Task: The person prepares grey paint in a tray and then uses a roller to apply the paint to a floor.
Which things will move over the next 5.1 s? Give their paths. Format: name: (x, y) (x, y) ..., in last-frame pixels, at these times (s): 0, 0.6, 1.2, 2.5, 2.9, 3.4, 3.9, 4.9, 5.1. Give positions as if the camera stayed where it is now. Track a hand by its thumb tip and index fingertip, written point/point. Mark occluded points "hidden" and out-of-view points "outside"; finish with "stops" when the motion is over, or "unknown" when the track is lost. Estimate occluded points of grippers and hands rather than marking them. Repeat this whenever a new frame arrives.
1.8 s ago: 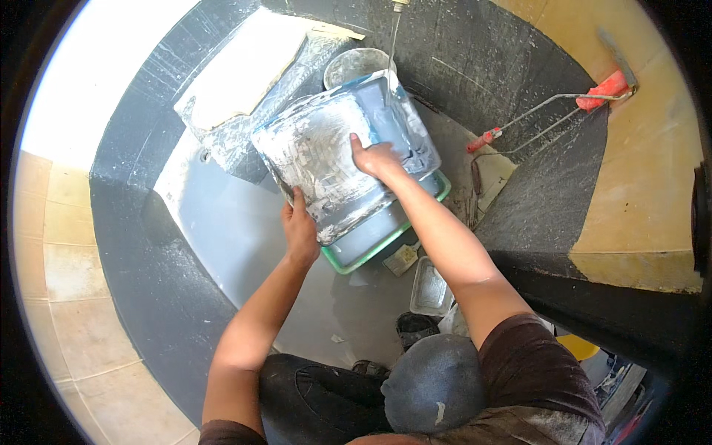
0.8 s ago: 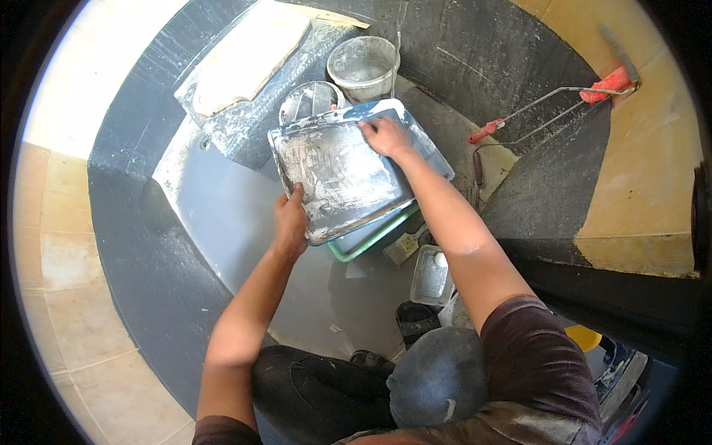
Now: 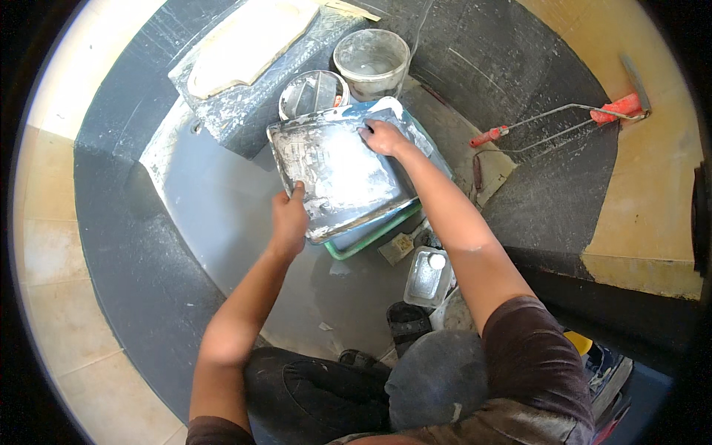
blue paint-stained roller tray: (356, 167) (361, 172) (350, 179) (351, 172) (366, 174) (348, 170) (324, 120) (357, 167) (372, 154)
steel wool scourer: hidden hidden hidden hidden hidden (437, 222) (434, 198) (397, 141) (421, 119)
left hand: (301, 183)/(311, 189) (311, 190)/(318, 196) (307, 201)/(311, 209) (311, 195)/(311, 205) (333, 201)/(325, 196) (309, 193)/(308, 183) (271, 182)/(268, 179) (310, 208)/(313, 204) (333, 188)/(333, 185)
right hand: (361, 131)/(372, 128) (368, 130)/(389, 130) (394, 84)/(371, 92) (396, 110)/(397, 113) (439, 234)/(442, 231) (440, 227)/(446, 224) (438, 200)/(444, 195) (403, 150)/(408, 129) (421, 126)/(424, 111)

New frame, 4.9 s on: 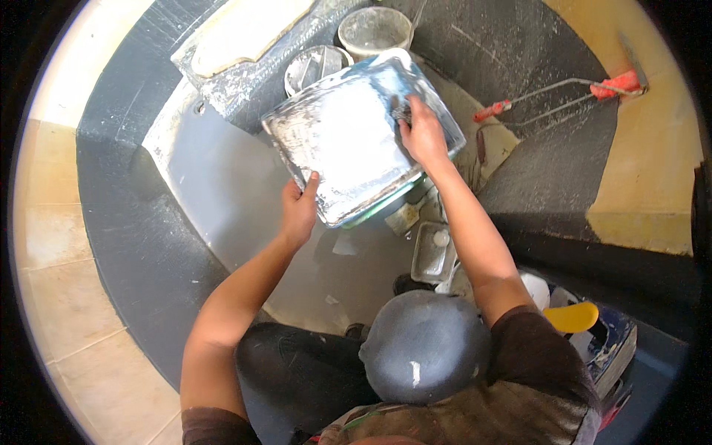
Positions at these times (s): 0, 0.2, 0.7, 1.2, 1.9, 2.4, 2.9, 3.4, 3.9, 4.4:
blue paint-stained roller tray: (362, 136) (375, 124) (391, 128) (383, 131) (391, 128) (386, 126) (393, 128) (392, 133) (393, 132) (377, 134)
steel wool scourer: (400, 110) (423, 90) (391, 83) (369, 93) (373, 87) (381, 150) (411, 153) (399, 185) (406, 90) (378, 72)
left hand: (316, 176)/(319, 173) (338, 157)/(338, 155) (367, 166)/(362, 168) (367, 175)/(363, 178) (378, 172)/(371, 182) (372, 173)/(366, 177) (357, 168)/(367, 179) (347, 174)/(363, 183) (371, 172)/(367, 179) (363, 177)/(361, 188)
right hand: (406, 119)/(410, 98) (423, 97)/(426, 82) (394, 85)/(391, 82) (374, 101)/(368, 93) (376, 95)/(374, 91) (391, 157)/(379, 148) (417, 165)/(408, 148) (413, 195)/(397, 190) (411, 89)/(415, 85) (372, 72)/(376, 78)

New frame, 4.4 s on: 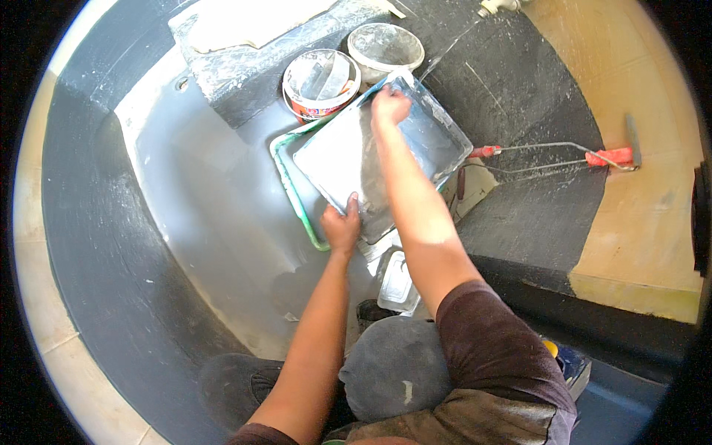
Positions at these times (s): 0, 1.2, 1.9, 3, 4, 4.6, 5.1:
blue paint-stained roller tray: (378, 155) (383, 156) (399, 162) (400, 161) (422, 96) (385, 44) (336, 66)
steel wool scourer: (390, 90) (402, 92) (451, 142) (432, 184) (422, 148) (423, 148) (443, 124)
left hand: (355, 196)/(349, 207) (358, 193)/(352, 197) (354, 187)/(356, 198) (348, 187)/(350, 198) (374, 159)/(368, 165) (317, 130)/(296, 144) (266, 139)/(269, 138)
right hand: (385, 89)/(387, 96) (414, 100)/(419, 97) (453, 152)/(458, 152) (427, 187)/(429, 182) (424, 143)/(430, 142) (420, 144)/(426, 142) (437, 128)/(448, 117)

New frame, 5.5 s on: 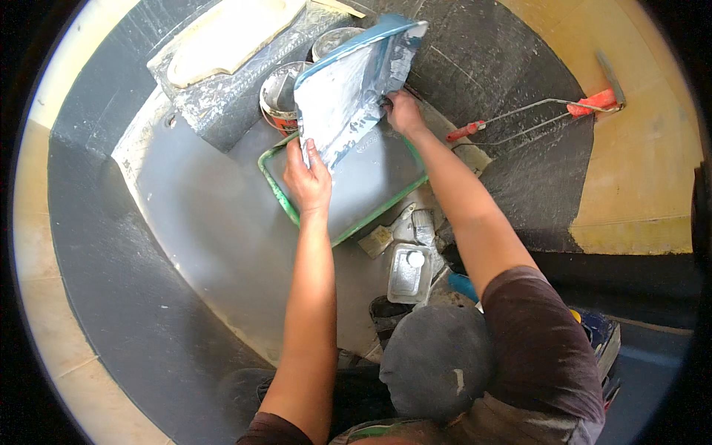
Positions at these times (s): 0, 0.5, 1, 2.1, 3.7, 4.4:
blue paint-stained roller tray: (353, 89) (367, 74) (355, 71) (331, 89) (328, 95) (340, 101)
steel wool scourer: (387, 103) (370, 105) (390, 99) (371, 106) (378, 84) (387, 128)
left hand: (309, 141)/(306, 140) (319, 113)/(308, 105) (305, 97)/(293, 95) (291, 124)/(283, 120) (279, 121)/(280, 124) (283, 125)/(282, 127)
right hand: (388, 104)/(387, 95) (372, 105)/(374, 100) (388, 98)/(388, 95) (374, 103)/(378, 98) (383, 89)/(382, 86) (382, 133)/(389, 128)

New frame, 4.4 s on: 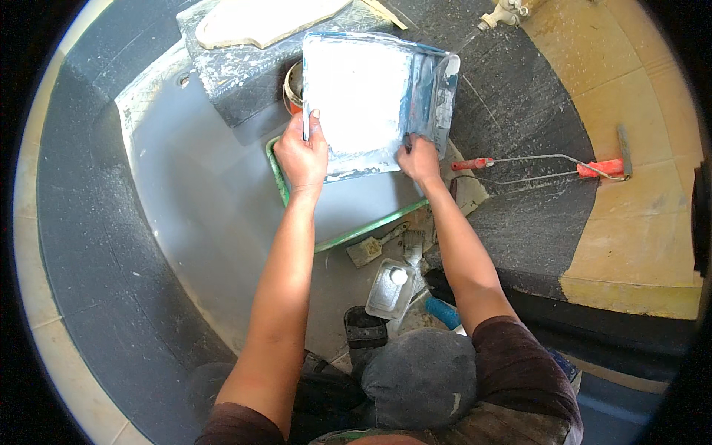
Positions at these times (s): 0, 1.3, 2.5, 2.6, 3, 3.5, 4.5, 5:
blue paint-stained roller tray: (378, 106) (386, 98) (361, 118) (357, 117) (355, 74) outside (217, 73) (342, 57)
steel wool scourer: (408, 142) (415, 140) (378, 164) (400, 157) (424, 150) (405, 144) (376, 182) (375, 182)
left hand: (315, 114)/(312, 115) (320, 111)/(314, 106) (303, 119)/(308, 120) (302, 118)/(309, 122) (306, 69)/(298, 85) (147, 95)/(148, 64) (139, 130)/(159, 122) (285, 73)/(299, 81)
right hand: (402, 147)/(409, 143) (413, 146)/(419, 139) (376, 175)/(380, 163) (399, 163)/(406, 155) (424, 152)/(432, 149) (407, 146)/(409, 135) (376, 162)/(375, 175) (383, 166)/(382, 176)

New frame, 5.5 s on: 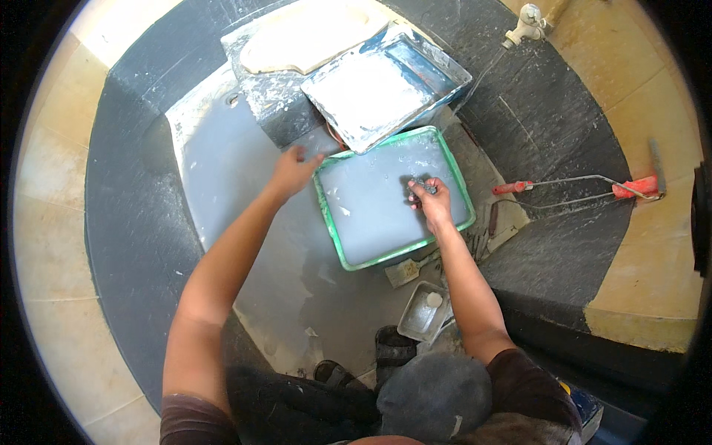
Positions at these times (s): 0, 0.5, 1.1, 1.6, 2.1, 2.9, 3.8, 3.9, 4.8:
green rectangular plastic basin: (390, 197) (390, 197) (387, 200) (350, 226) (283, 221) (304, 247) (289, 267) (288, 265) (308, 325)
steel wool scourer: (416, 191) (481, 173) (467, 193) (440, 238) (364, 237) (394, 240) (374, 227) (372, 229) (424, 307)
left hand: (322, 158)/(300, 150) (349, 229)/(329, 235) (337, 232)/(330, 234) (287, 241)/(280, 238) (223, 226)/(218, 222) (249, 274)/(249, 282) (228, 283)/(234, 295) (229, 287)/(235, 299) (234, 365)/(249, 379)
right hand: (414, 182)/(424, 184) (466, 169)/(478, 167) (456, 192)/(468, 185) (421, 231)/(426, 235) (344, 235)/(349, 236) (375, 238)/(384, 246) (354, 236)/(365, 241) (352, 237)/(363, 242) (398, 306)/(412, 314)

